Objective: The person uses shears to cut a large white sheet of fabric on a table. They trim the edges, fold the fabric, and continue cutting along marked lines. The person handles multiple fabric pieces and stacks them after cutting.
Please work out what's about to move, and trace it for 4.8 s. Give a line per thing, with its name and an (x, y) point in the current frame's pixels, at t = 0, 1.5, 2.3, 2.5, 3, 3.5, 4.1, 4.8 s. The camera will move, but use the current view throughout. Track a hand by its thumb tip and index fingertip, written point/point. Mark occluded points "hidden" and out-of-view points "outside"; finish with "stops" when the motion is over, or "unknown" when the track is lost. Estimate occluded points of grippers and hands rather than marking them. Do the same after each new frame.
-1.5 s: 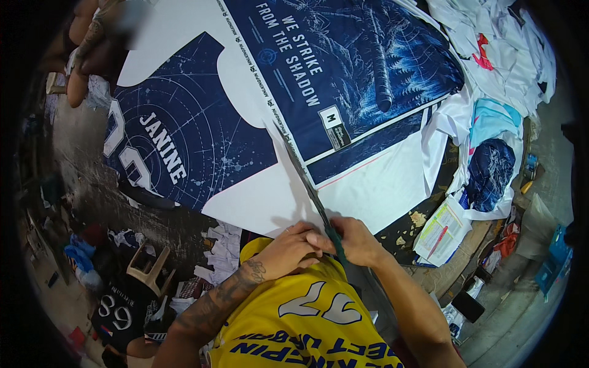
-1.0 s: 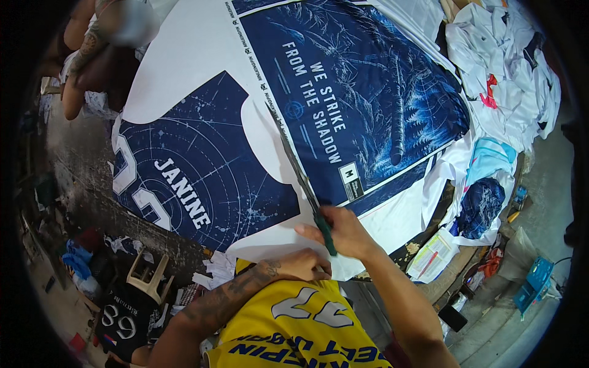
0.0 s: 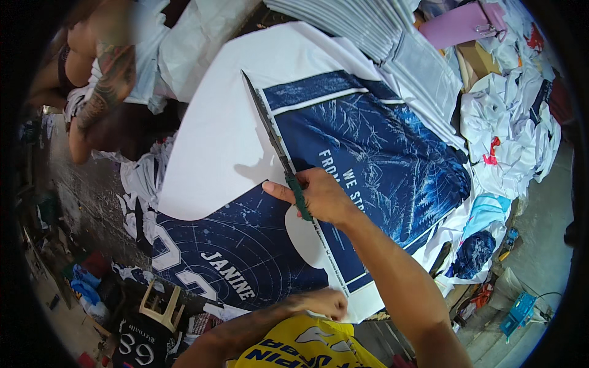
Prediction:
large dark-handled shears: (283, 161) (438, 287) (438, 296) stops
navy and white JANINE 222 jersey panel: (189, 248) (316, 221) (160, 295) (278, 288) (297, 262) (303, 243) (328, 208) (328, 300)
left hand: (338, 309)/(333, 307) (275, 260)/(262, 240) (181, 344)/(140, 343) (348, 290)/(384, 268) (216, 224)/(187, 206) (246, 136)/(230, 100) (161, 261)/(159, 252) (134, 286)/(121, 267)
right hand: (266, 187)/(298, 208) (426, 300)/(433, 296) (292, 353)/(300, 332) (348, 342)/(352, 330) (376, 294)/(393, 281) (407, 235)/(427, 223) (362, 316)/(362, 313) (411, 345)/(419, 339)

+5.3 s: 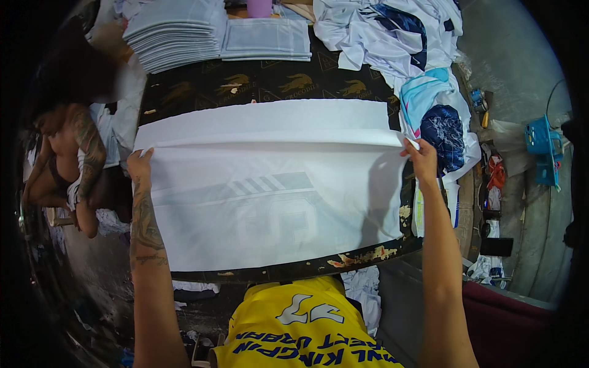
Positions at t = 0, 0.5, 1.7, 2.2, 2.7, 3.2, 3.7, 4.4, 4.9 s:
navy and white JANINE 222 jersey panel: (271, 193) (272, 187) (276, 176) stops
navy and white Phantom graphic jersey panel: (400, 32) (400, 32) (400, 32) (400, 32) (400, 32) (394, 28) (486, 140) (337, 358) (344, 354)
left hand: (150, 149)/(141, 151) (146, 138)/(134, 141) (180, 234)/(165, 227) (176, 152)/(165, 133) (163, 160)/(149, 140) (172, 190)/(160, 171) (500, 56)/(492, 39) outside/(241, 358) outside/(250, 357)
right hand: (405, 140)/(405, 146) (381, 110)/(385, 116) (382, 209)/(386, 196) (362, 169)/(359, 148) (393, 88)/(396, 90) (415, 26)/(421, 19) (512, 164)/(513, 120) (374, 347)/(383, 330) (404, 331)/(413, 315)

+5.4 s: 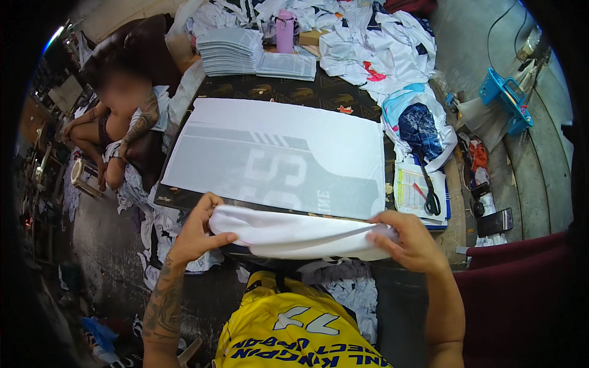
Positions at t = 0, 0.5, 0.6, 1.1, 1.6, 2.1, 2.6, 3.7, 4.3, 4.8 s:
navy and white Phantom graphic jersey panel: (299, 235) (299, 224) (299, 217) (279, 166) (270, 177) (263, 184) (275, 217) (279, 175) (286, 170) (293, 165)
left hand: (235, 243)/(227, 216) (211, 231)/(210, 223) (197, 222)/(196, 216) (137, 140)/(138, 137) (191, 109)/(189, 105) (181, 182)/(178, 180) (213, 246)/(221, 243) (210, 111)/(204, 112) (245, 126)/(240, 114) (340, 192)/(344, 180)
right hand: (375, 241)/(381, 232) (404, 208)/(400, 196) (417, 202)/(411, 190) (442, 150)/(442, 149) (393, 131)/(396, 137) (371, 210)/(370, 203) (347, 247)/(348, 245) (385, 143)/(388, 154) (380, 176)/(386, 176) (371, 225)/(377, 227)

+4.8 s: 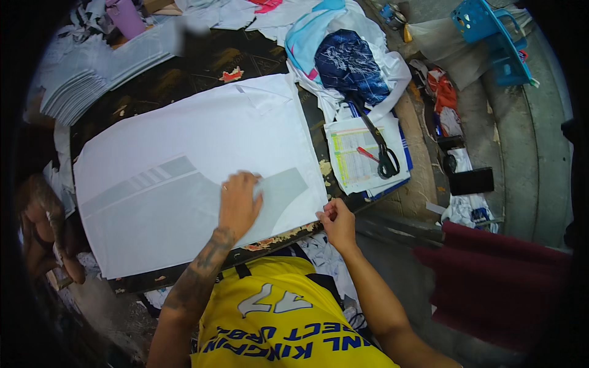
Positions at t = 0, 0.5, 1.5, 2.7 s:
navy and white Phantom graphic jersey panel: (198, 179) (176, 186) (178, 186) (216, 171)
left hand: (264, 199)/(264, 181) (118, 262)/(107, 266) (116, 261)/(103, 258) (261, 130)/(261, 115)
right hand: (317, 212)/(326, 210) (339, 198)/(346, 205) (347, 195)/(349, 197) (323, 218)/(329, 221)

